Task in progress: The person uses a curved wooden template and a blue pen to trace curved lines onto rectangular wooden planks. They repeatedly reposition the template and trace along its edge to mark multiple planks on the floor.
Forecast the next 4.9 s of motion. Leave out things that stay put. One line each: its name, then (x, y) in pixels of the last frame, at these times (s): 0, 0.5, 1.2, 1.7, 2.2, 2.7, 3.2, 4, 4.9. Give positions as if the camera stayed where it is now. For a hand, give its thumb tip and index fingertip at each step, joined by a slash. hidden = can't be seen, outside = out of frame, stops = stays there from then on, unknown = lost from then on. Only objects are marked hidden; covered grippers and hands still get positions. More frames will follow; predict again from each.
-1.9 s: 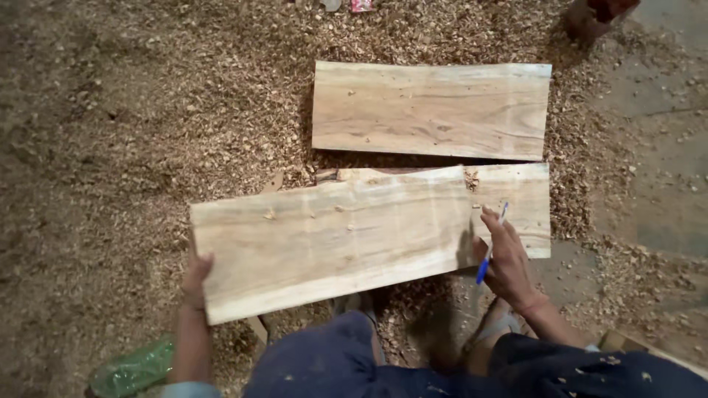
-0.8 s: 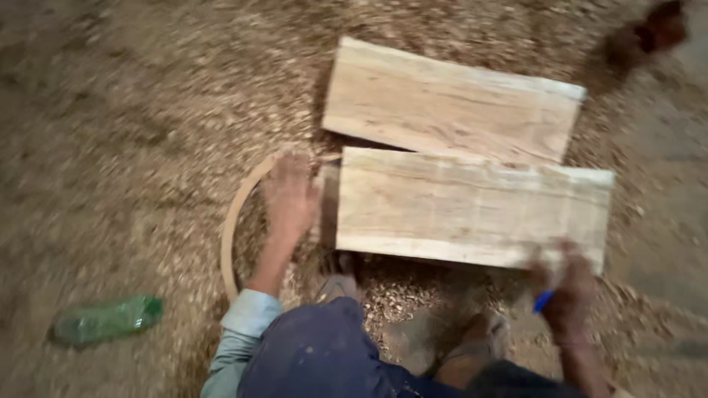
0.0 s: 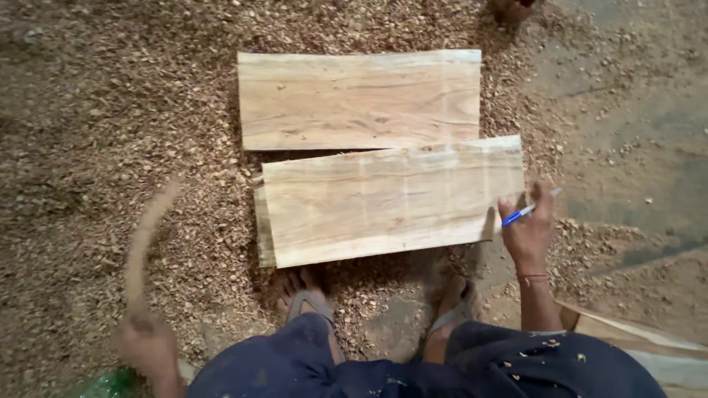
curved wooden template: (135, 282) (423, 200) (401, 206) stops
blue pen: (529, 208) (505, 234) (513, 251) (515, 261) (511, 256) (506, 260) stops
left hand: (153, 309)/(144, 309) (362, 225)/(372, 205) (298, 271)/(305, 258) (298, 275)/(303, 261) (296, 271)/(303, 261) (296, 271)/(301, 260) (297, 271)/(300, 260) (295, 272)/(298, 261) (317, 242)/(337, 236)
right hand: (503, 200)/(538, 185) (486, 230)/(495, 208) (499, 239)/(496, 232) (516, 243)/(500, 236) (510, 244)/(499, 235) (507, 245)/(497, 237) stops

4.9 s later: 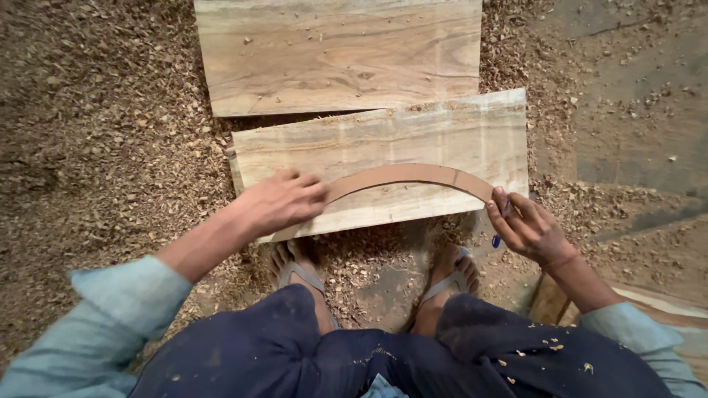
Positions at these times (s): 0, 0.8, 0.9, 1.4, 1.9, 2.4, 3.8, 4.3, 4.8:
curved wooden template: (387, 174) (392, 175) (392, 175) (392, 174) (403, 174) (408, 172) (416, 170) (415, 172) (394, 182)
blue pen: (501, 224) (503, 226) (502, 226) (440, 239) (437, 217) (450, 246) (349, 279) (401, 214) (497, 224)
left hand: (300, 213)/(321, 205) (330, 195)/(387, 187) (325, 199)/(384, 187) (331, 192)/(385, 188) (345, 180)/(402, 188) (405, 170)/(444, 183) (442, 123)/(468, 125) (431, 182)/(457, 187) (406, 169)/(443, 189)
right hand: (499, 209)/(492, 200) (500, 211)/(492, 202) (501, 212)/(493, 202) (425, 223)/(444, 190) (416, 211)/(437, 187) (423, 226)/(418, 203) (332, 251)/(324, 225) (371, 202)/(368, 195) (468, 204)/(473, 200)

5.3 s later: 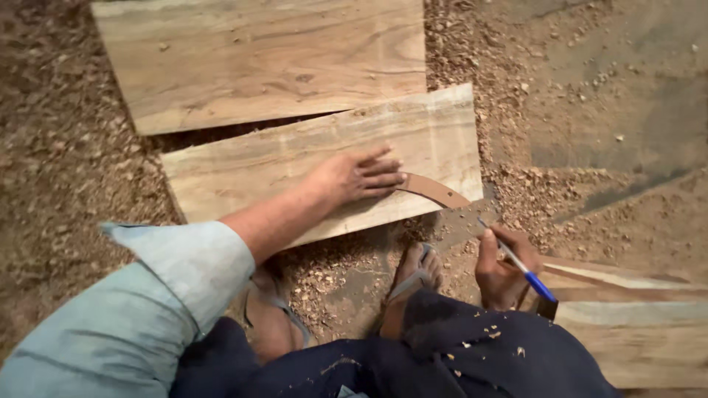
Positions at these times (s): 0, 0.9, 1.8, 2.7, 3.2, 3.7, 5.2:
curved wooden template: (341, 184) (364, 176) (341, 181) (328, 184) (338, 182) (331, 175) (324, 149)
blue pen: (518, 262) (224, 226) (347, 157) (502, 220) (479, 220) (469, 214) (476, 192)
left hand: (327, 190)/(389, 192) (357, 159)/(403, 159) (340, 162)/(402, 165) (305, 189)/(394, 182) (331, 186)/(385, 178) (241, 257)/(253, 223) (233, 230)/(237, 211)
right hand: (485, 227)/(489, 222) (231, 240)/(216, 246) (339, 180)/(324, 170) (477, 206)/(470, 199) (470, 207)/(462, 196) (469, 204)/(449, 192) (463, 172)/(451, 171)

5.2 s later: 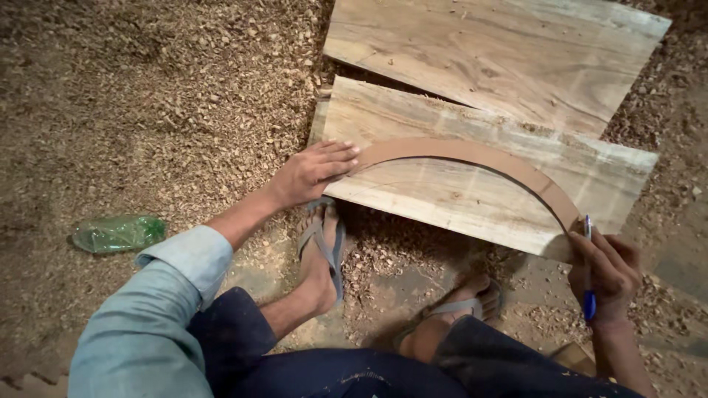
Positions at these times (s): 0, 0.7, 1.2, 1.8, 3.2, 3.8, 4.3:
curved wooden template: (465, 150) (469, 156) (472, 156) (470, 153) (477, 162) (484, 164) (483, 162)
blue pen: (589, 271) (587, 274) (585, 273) (578, 268) (457, 256) (397, 245) (405, 233)
left hand: (346, 177)/(358, 163) (335, 178)/(357, 166) (336, 167)/(352, 164) (376, 140)/(441, 145) (519, 130)/(551, 140) (538, 126)/(564, 135) (524, 126)/(556, 133)
right hand: (585, 244)/(573, 236) (583, 251)/(575, 239) (582, 247)/(574, 239) (582, 250)/(569, 232) (437, 219)/(438, 200) (372, 218)/(371, 192) (369, 222)/(379, 185)

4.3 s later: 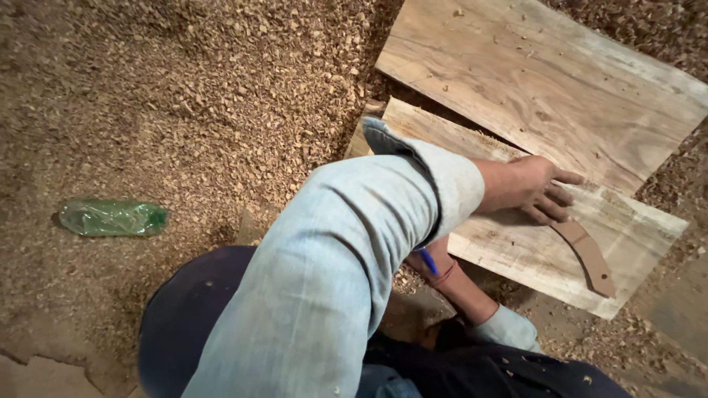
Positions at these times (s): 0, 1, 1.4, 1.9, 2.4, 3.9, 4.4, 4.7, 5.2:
curved wooden template: (509, 197) (502, 198) (498, 199) (494, 201) (499, 200) (504, 196) (507, 205) (504, 204) (493, 196)
blue pen: (425, 258) (485, 236) (531, 257) (584, 299) (601, 343) (472, 155) (404, 168) (401, 174) (530, 178)
left hand: (559, 171)/(586, 181) (532, 217)/(560, 225) (515, 212)/(539, 223) (499, 199)/(535, 226) (488, 206)/(530, 229) (484, 215)/(531, 209) (471, 227)/(521, 221) (468, 228)/(521, 224) (456, 221)/(515, 227)
right hand: (388, 242)/(404, 206) (452, 210)/(461, 204) (511, 218)/(516, 212) (567, 259)/(574, 258) (587, 304)/(593, 305) (447, 173)/(432, 159) (394, 187)/(384, 178) (396, 190)/(383, 184) (503, 192)/(496, 180)

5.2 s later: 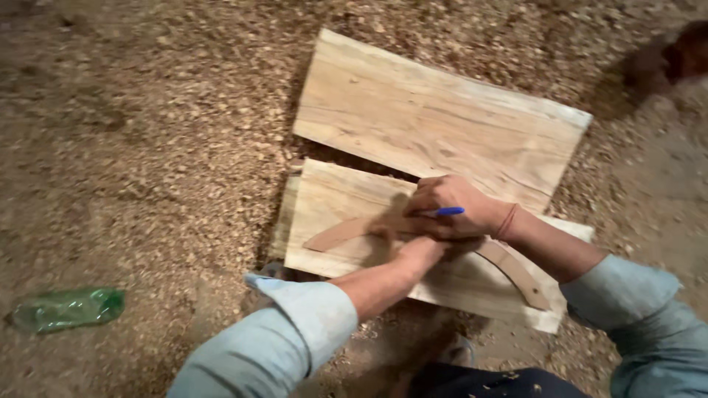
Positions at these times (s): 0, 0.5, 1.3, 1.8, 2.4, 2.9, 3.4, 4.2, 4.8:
curved wooden template: (431, 229) (422, 227) (426, 227) (438, 228) (434, 209) (440, 199) (440, 201) stops
blue pen: (437, 212) (529, 248) (575, 353) (555, 337) (544, 314) (543, 307) (549, 315) (540, 309) (535, 308)
left hand: (402, 258)/(458, 255) (384, 238)/(447, 260) (398, 237)/(465, 252) (421, 232)/(467, 238) (320, 235)/(342, 214) (328, 220)/(348, 200) (325, 222)/(345, 206) (368, 212)/(349, 206) (416, 194)/(472, 215)
right hand: (416, 229)/(409, 218) (499, 252)/(490, 243) (553, 324)/(553, 316) (546, 311)/(550, 299) (532, 282)/(538, 277) (538, 282)/(537, 270) (539, 286)/(542, 275) (536, 284)/(539, 271) (531, 280)/(537, 272)

